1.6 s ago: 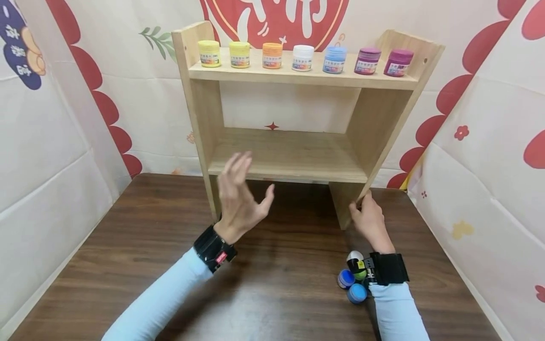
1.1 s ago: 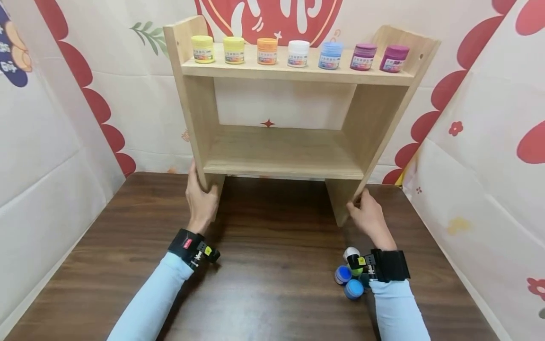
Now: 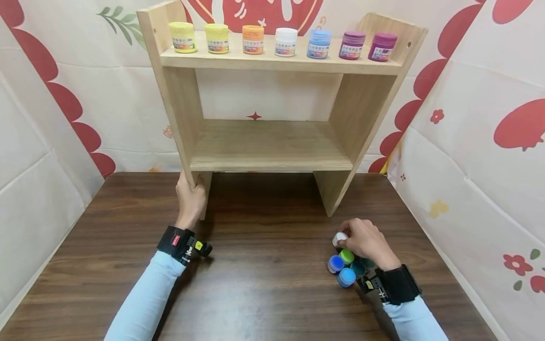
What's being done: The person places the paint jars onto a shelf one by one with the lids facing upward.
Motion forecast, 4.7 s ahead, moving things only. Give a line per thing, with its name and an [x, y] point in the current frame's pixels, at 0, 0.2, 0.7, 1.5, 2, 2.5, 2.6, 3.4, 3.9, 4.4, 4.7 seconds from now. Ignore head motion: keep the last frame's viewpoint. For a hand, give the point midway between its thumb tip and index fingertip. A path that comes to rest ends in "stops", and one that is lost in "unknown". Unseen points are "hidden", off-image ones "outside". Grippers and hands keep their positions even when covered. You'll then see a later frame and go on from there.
small white paint jar: [339, 240] [335, 230] [330, 156] [335, 148] stops
small red paint jar: [357, 251] [357, 251] [357, 251] [357, 251] [357, 251] [354, 240] [354, 238] [353, 235] [348, 199] [318, 151] [317, 147]
right hand: [347, 238] [343, 227] [342, 154] [349, 144] [363, 230] [364, 237] [364, 235] [361, 233] [358, 196] [330, 149] [329, 145]

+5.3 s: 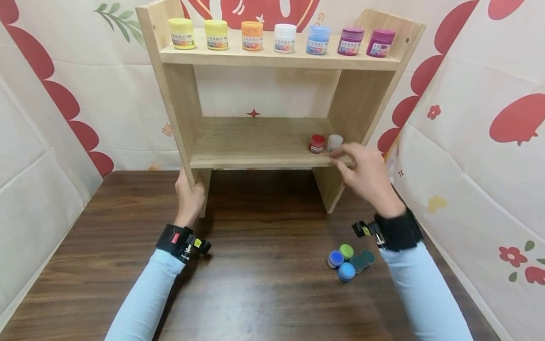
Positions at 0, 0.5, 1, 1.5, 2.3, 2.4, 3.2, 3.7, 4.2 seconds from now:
small lime green paint jar: [346, 252] [345, 250] [344, 234] [345, 232] [344, 227] [339, 218] [295, 146] stops
right hand: [340, 160] [356, 246] [356, 229] [355, 229] [355, 223] [350, 214] [305, 143] [307, 138] [360, 207]

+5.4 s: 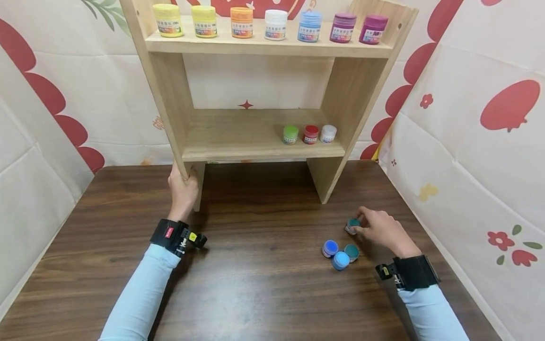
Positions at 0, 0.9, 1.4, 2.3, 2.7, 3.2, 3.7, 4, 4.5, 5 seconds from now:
small dark green paint jar: [353, 226] [304, 162] [270, 140] [270, 134] stops
small dark blue paint jar: [330, 248] [330, 248] [330, 248] [330, 248] [329, 249] [330, 236] [332, 226] [333, 224] [313, 199] [255, 144]
right hand: [361, 224] [314, 162] [277, 137] [311, 169] [339, 239] [339, 233] [342, 224] [343, 222] [324, 197] [262, 142]

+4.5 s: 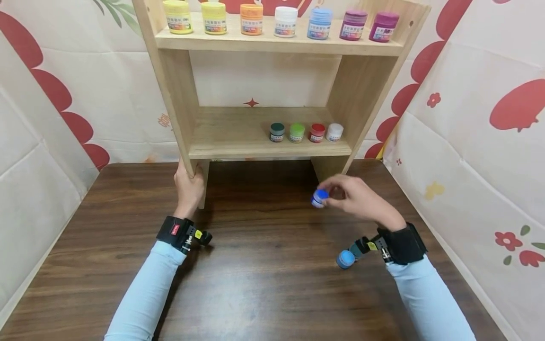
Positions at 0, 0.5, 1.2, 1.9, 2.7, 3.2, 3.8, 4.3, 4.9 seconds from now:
small dark blue paint jar: [319, 198] [261, 142] [255, 133] stops
small teal green paint jar: [356, 252] [356, 252] [356, 252] [356, 252] [348, 227] [347, 226] [287, 173] [237, 144] [235, 135]
right hand: [331, 196] [269, 140] [264, 126] [350, 233] [358, 221] [358, 222] [295, 169] [242, 141] [241, 131]

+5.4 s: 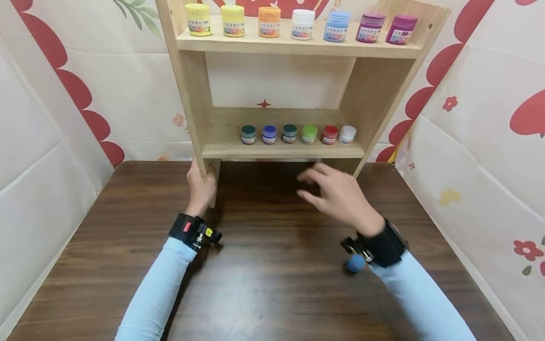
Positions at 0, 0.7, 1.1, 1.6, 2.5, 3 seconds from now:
small light blue paint jar: [354, 264] [355, 256] [346, 232] [342, 229] [332, 219] [254, 155]
right hand: [308, 188] [363, 255] [356, 230] [351, 226] [341, 215] [264, 152]

